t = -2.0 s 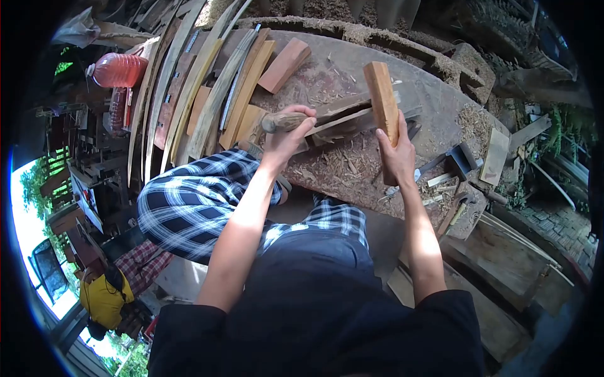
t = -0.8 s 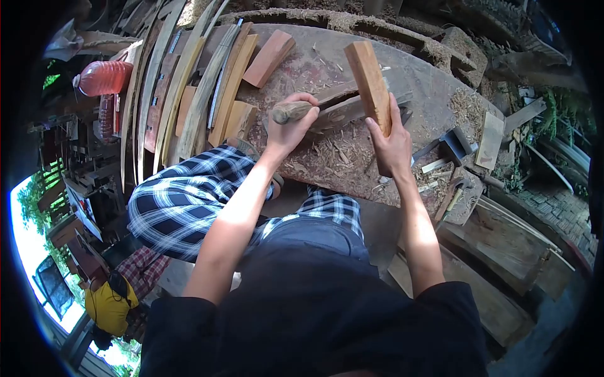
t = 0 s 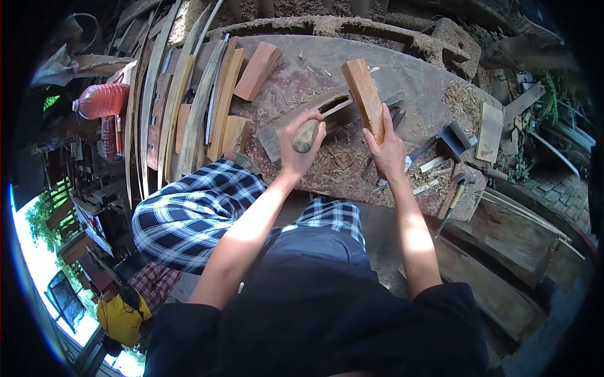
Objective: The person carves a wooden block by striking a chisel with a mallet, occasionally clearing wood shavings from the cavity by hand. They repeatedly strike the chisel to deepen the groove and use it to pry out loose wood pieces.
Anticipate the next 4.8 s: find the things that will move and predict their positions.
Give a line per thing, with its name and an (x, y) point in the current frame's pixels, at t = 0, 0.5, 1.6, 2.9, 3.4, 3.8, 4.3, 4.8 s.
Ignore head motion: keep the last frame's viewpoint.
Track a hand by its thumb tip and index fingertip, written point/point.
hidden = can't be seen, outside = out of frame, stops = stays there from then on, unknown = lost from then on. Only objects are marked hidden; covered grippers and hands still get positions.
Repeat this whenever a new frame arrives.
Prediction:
wooden-handled chisel: (306, 135) (311, 134) (319, 118) (316, 134) (313, 134) (296, 126) (310, 138) (305, 135)
orange-brown wooden mallet bar: (368, 107) (368, 107) (371, 105) (364, 115) (325, 134) (368, 116) (370, 116) (349, 118)
right hand: (364, 131)/(387, 104) (364, 131)/(386, 104) (354, 146)/(390, 81) (363, 132)/(384, 103) (343, 167)/(362, 115) (362, 134)/(383, 108) (364, 136)/(386, 108) (348, 157)/(375, 111)

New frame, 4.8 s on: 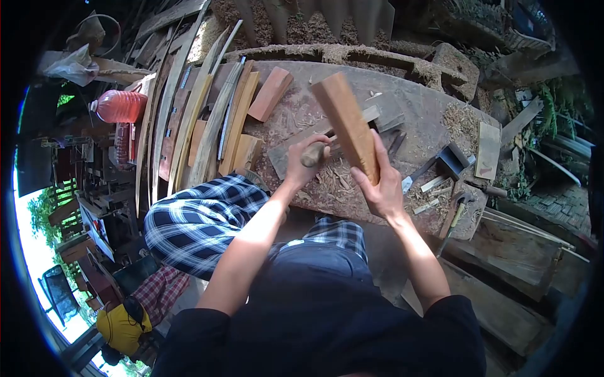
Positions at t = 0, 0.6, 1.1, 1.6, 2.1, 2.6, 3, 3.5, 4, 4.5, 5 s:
wooden-handled chisel: (313, 153) (249, 156) (239, 162) (250, 153) (244, 154) (255, 155) (286, 152) (299, 154) (326, 131) (341, 141) (340, 144)
orange-brown wooden mallet bar: (350, 129) (410, 151) (409, 153) (409, 153) (409, 153) (409, 153) (409, 153) (418, 155) (425, 157) (425, 160) (417, 167)
pale wooden block with carved slot: (332, 135) (332, 135) (321, 163) (316, 151) (339, 148) (328, 143) (336, 133) (350, 129) stops
left hand: (327, 149)/(329, 142) (266, 141)/(264, 136) (252, 141)/(249, 139) (269, 132)/(266, 127) (260, 131)/(258, 128) (277, 136)/(274, 132) (308, 143)/(307, 137) (320, 147)/(320, 141) (349, 130)/(349, 125) (358, 137)/(358, 132) (357, 138)/(356, 133)
right hand: (351, 171)/(375, 129) (387, 157)/(404, 133) (354, 165)/(352, 154) (345, 174)/(345, 159) (367, 174)/(367, 152) (363, 142)/(351, 130) (369, 135)/(361, 116) (405, 180)/(426, 167) (411, 175)/(431, 165) (411, 176)/(427, 171) (391, 185)/(410, 175)

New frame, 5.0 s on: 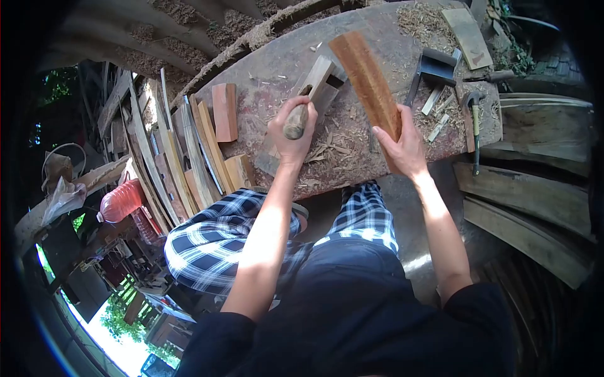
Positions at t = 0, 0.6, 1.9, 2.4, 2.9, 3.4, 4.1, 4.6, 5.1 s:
wooden-handled chisel: (296, 121) (296, 113) (268, 125) (309, 121) (295, 126) (299, 116) (297, 99) (268, 141) (285, 125)
orange-brown wooden mallet bar: (374, 97) (277, 100) (330, 93) (327, 95) (329, 92) (327, 95) (260, 84) (333, 91) (334, 92)
left hand: (309, 104)/(305, 100) (308, 105)/(302, 101) (285, 108)/(282, 104) (316, 107)/(310, 102) (307, 107)/(301, 101) (306, 101)/(302, 96) (308, 98)/(301, 92) (286, 124)/(284, 118) (298, 114)/(295, 108)
right hand: (375, 129)/(391, 107) (331, 141)/(336, 93) (347, 119)/(358, 89) (349, 119)/(357, 90) (349, 119)/(358, 88) (348, 122)/(359, 93) (326, 122)/(325, 67) (345, 110)/(357, 82) (347, 113)/(357, 86)

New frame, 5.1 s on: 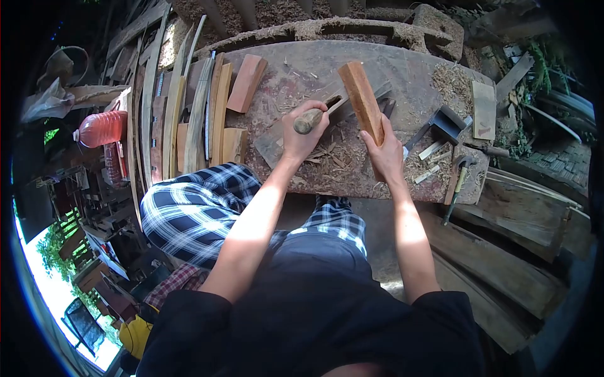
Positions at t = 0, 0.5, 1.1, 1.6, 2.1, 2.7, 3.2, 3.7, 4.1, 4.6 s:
wooden-handled chisel: (309, 120) (298, 108) (305, 86) (322, 124) (329, 138) (359, 172) (304, 132) (268, 124) (266, 110) (289, 106)
orange-brown wooden mallet bar: (366, 111) (366, 110) (366, 110) (324, 84) (396, 120) (413, 131) stops
pale wooden block with carved slot: (327, 109) (327, 109) (327, 109) (327, 109) (327, 109) (327, 109) (327, 109) (323, 111) (313, 120) (316, 116)
left hand: (325, 115)/(325, 109) (320, 102)/(319, 98) (324, 90)/(319, 89) (327, 126)/(326, 117) (341, 129)/(337, 122) (366, 164)/(371, 151) (332, 132)/(329, 128) (300, 116)/(296, 115) (298, 104)/(296, 102) (312, 106)/(310, 104)
right hand: (363, 132)/(381, 113) (362, 134)/(382, 115) (362, 132)/(381, 111) (347, 130)/(360, 85) (390, 144)/(411, 131) (375, 142)/(354, 141) (368, 150)/(364, 151) (357, 97)/(345, 76) (357, 109)/(358, 88) (403, 147)/(423, 135)

